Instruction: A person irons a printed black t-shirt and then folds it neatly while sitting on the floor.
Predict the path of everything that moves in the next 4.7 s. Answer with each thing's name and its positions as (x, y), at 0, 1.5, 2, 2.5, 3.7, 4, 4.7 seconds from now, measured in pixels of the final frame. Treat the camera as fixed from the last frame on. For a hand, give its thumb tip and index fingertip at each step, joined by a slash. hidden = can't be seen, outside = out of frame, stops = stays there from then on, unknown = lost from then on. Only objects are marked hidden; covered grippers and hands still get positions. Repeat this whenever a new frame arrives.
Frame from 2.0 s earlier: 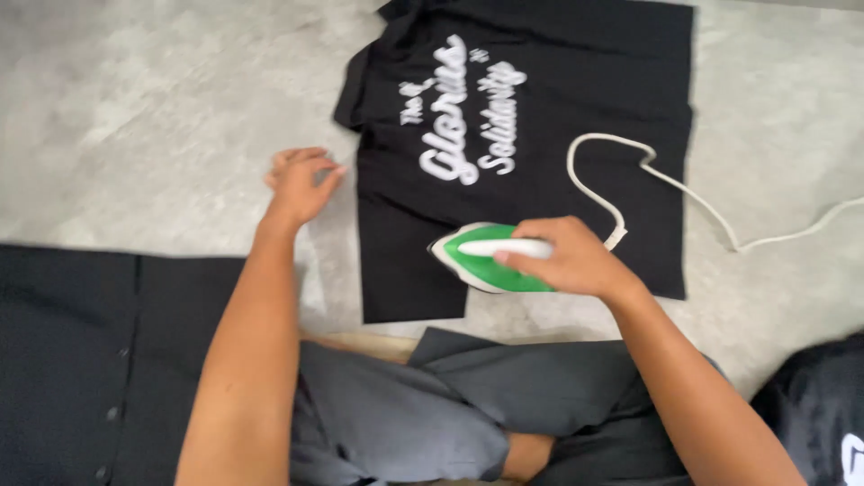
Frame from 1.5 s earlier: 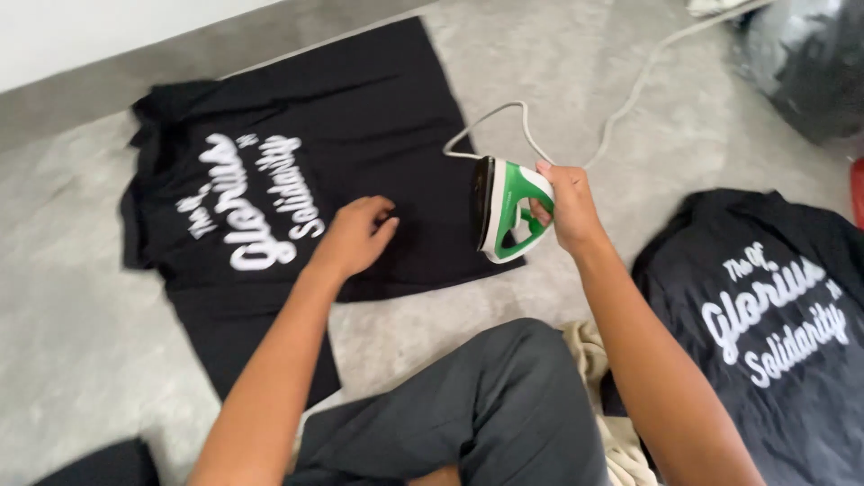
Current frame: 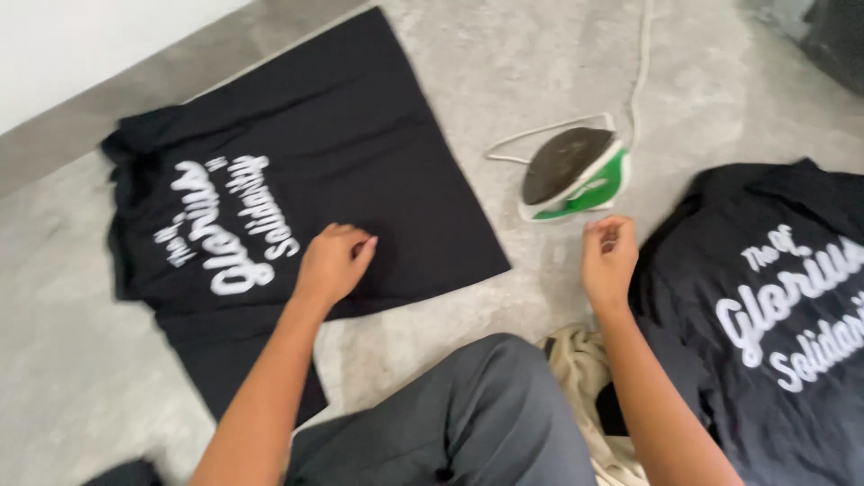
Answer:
black shirt with white lettering: (297, 196) (297, 246) (303, 290) (319, 279) (304, 268) (294, 252) (291, 242)
left hand: (371, 244)/(368, 247) (141, 431)/(148, 423) (120, 461)/(136, 453) (137, 462)/(155, 453) (285, 412)/(291, 363) (249, 360)/(239, 334) (306, 385)/(307, 347)
right hand: (590, 226)/(598, 229) (498, 301)/(483, 297) (478, 277)/(469, 287) (467, 275)/(464, 285) (277, 322)/(250, 287) (254, 291)/(240, 246) (280, 214)/(254, 199)

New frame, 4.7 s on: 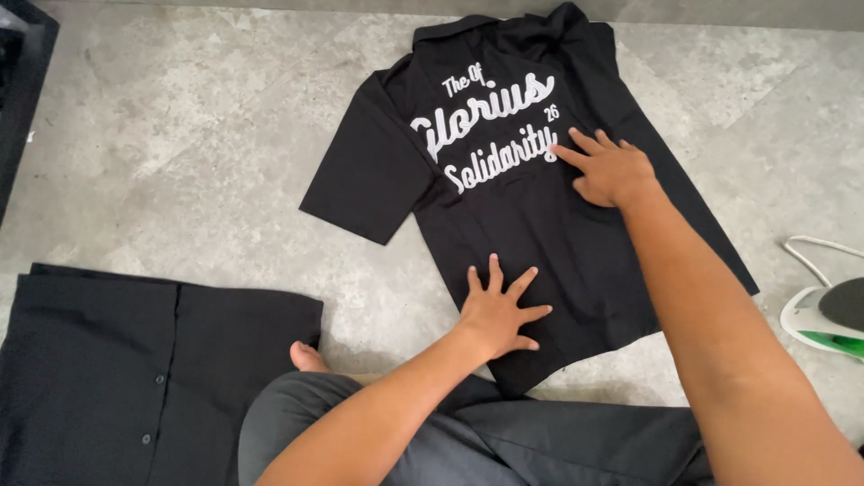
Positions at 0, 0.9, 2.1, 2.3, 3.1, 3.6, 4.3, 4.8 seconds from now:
black shirt with white lettering: (540, 203) (534, 210) (534, 240) (534, 251) (526, 249) (525, 252) (510, 249) (516, 244)
left hand: (533, 345)/(541, 310) (466, 253)/(450, 211) (404, 273)/(421, 241) (484, 301)/(466, 253) (474, 280)/(436, 231) (471, 265)/(446, 225) (495, 267)/(483, 227) (495, 268)/(483, 229)
right hand: (582, 179)/(559, 150) (571, 202)/(582, 201) (701, 334)/(731, 341) (694, 299)/(734, 281) (633, 262)/(660, 227) (632, 243)/(646, 232) (629, 103)/(646, 76) (642, 103)/(648, 123)

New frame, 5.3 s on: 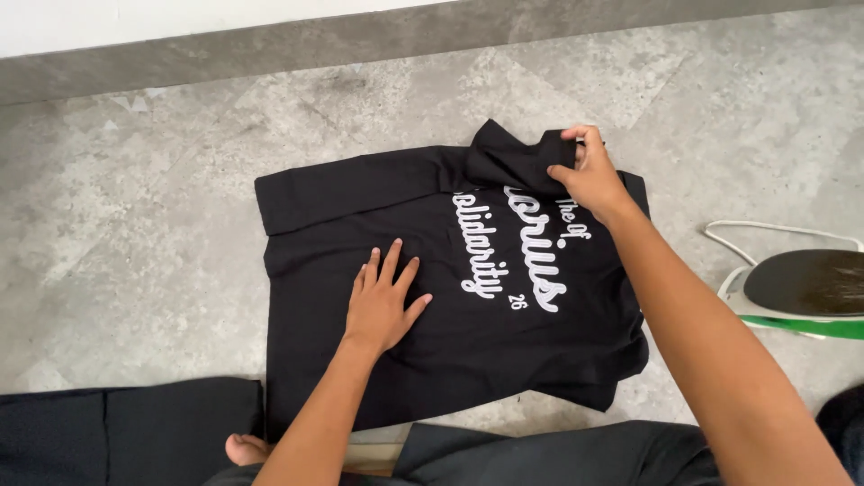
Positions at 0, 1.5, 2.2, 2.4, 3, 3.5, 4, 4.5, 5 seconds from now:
black shirt with white lettering: (452, 270) (463, 260) (463, 258) (461, 258) (467, 255) (470, 258) (465, 257) (472, 238) (475, 226)
left hand: (428, 297)/(415, 263) (394, 290)/(374, 251) (392, 290)/(372, 249) unknown
right hand: (549, 174)/(566, 137) (528, 221)/(554, 183) (605, 222)/(580, 206) (587, 212)/(580, 193) (604, 154)/(600, 152) (553, 151)/(564, 152) (574, 163)/(597, 137) (550, 209)/(561, 175) (546, 290)/(556, 241)

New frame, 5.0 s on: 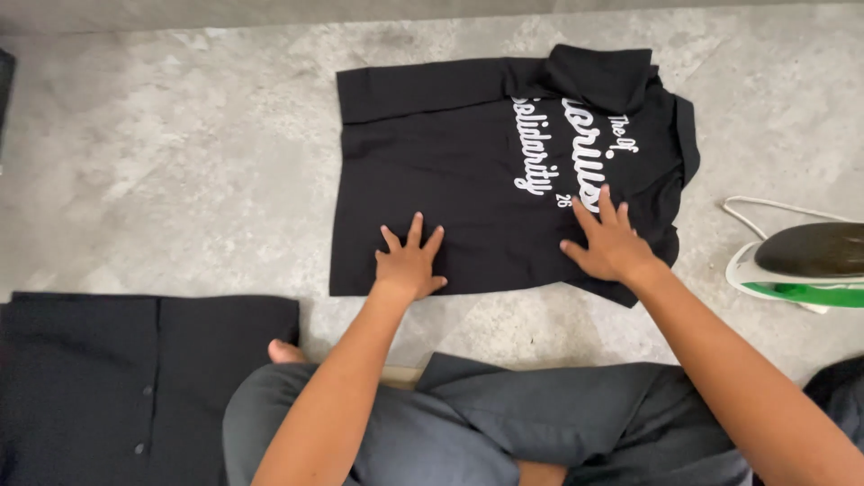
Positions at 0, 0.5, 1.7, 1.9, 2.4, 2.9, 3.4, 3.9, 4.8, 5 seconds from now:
left hand: (442, 284)/(437, 232) (456, 337)/(446, 279) (452, 341)/(440, 283) (455, 349)/(439, 287) (454, 340)/(438, 284) (454, 340)/(440, 285) (455, 333)/(442, 281) (454, 329)/(440, 278) (465, 321)/(441, 286) (565, 357)/(576, 319)
right hand: (564, 246)/(577, 203) (505, 290)/(539, 259) (511, 304)/(541, 261) (511, 313)/(543, 266) (521, 311)/(542, 270) (660, 284)/(694, 246) (669, 241)/(670, 249) (660, 265)/(670, 231) (654, 336)/(677, 338) (648, 266)/(671, 257)

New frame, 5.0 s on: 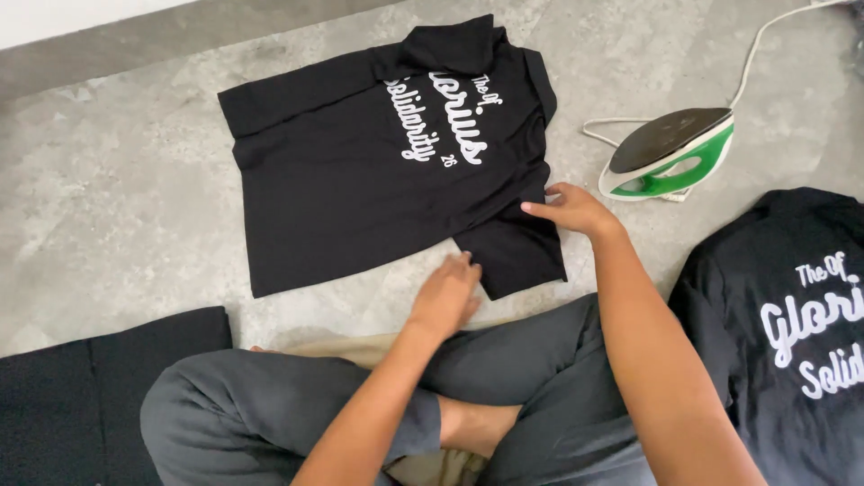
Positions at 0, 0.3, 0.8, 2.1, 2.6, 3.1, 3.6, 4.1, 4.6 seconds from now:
black shirt with white lettering: (394, 154) (397, 149) (415, 148) (422, 147) (407, 163) (410, 166) (392, 160) (369, 151) (369, 151)
left hand: (474, 301)/(476, 265) (496, 291)/(503, 284) (536, 164)/(541, 158) (527, 288)/(515, 268) (469, 262)/(463, 265) (312, 194)/(287, 183) (248, 188)/(243, 189) (267, 155)/(251, 135) (269, 148)/(250, 125)
right hand: (527, 207)/(550, 199) (538, 209)/(549, 209) (547, 179)/(558, 192) (556, 206)/(572, 217) (551, 188)/(570, 181) (513, 188)/(522, 166) (485, 193)/(488, 162) (267, 292)/(252, 264) (286, 298)/(274, 283)

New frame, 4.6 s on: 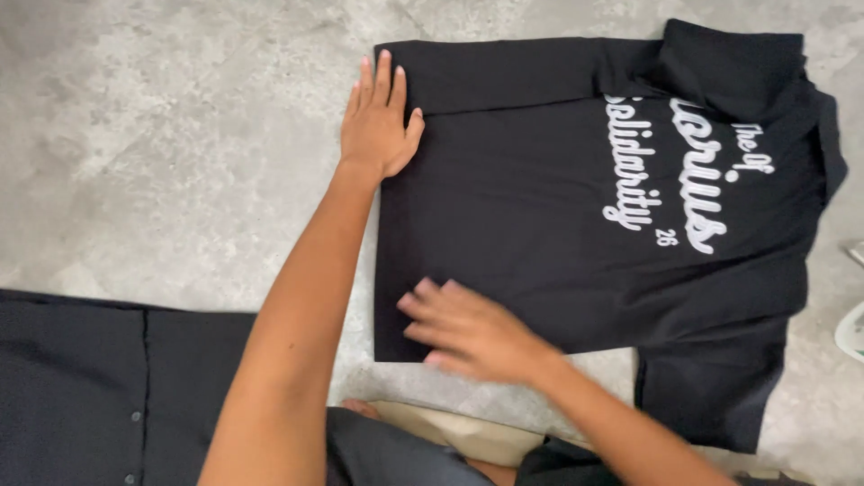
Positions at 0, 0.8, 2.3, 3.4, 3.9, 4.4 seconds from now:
green and white iron: (852, 328) (852, 328) (852, 328) (852, 328) (852, 328) outside
black shirt with white lettering: (594, 200) (594, 200) (575, 209) (553, 187) (545, 170) (545, 170)
left hand: (416, 112)/(395, 71) (433, 124)/(418, 80) (624, 435)/(631, 401) (647, 452)/(664, 423) (663, 447)/(669, 419) outside
right hand: (429, 362)/(412, 330) (719, 186)/(761, 155) (736, 331)/(747, 325) (745, 355)/(765, 374) (773, 351)/(774, 357) outside

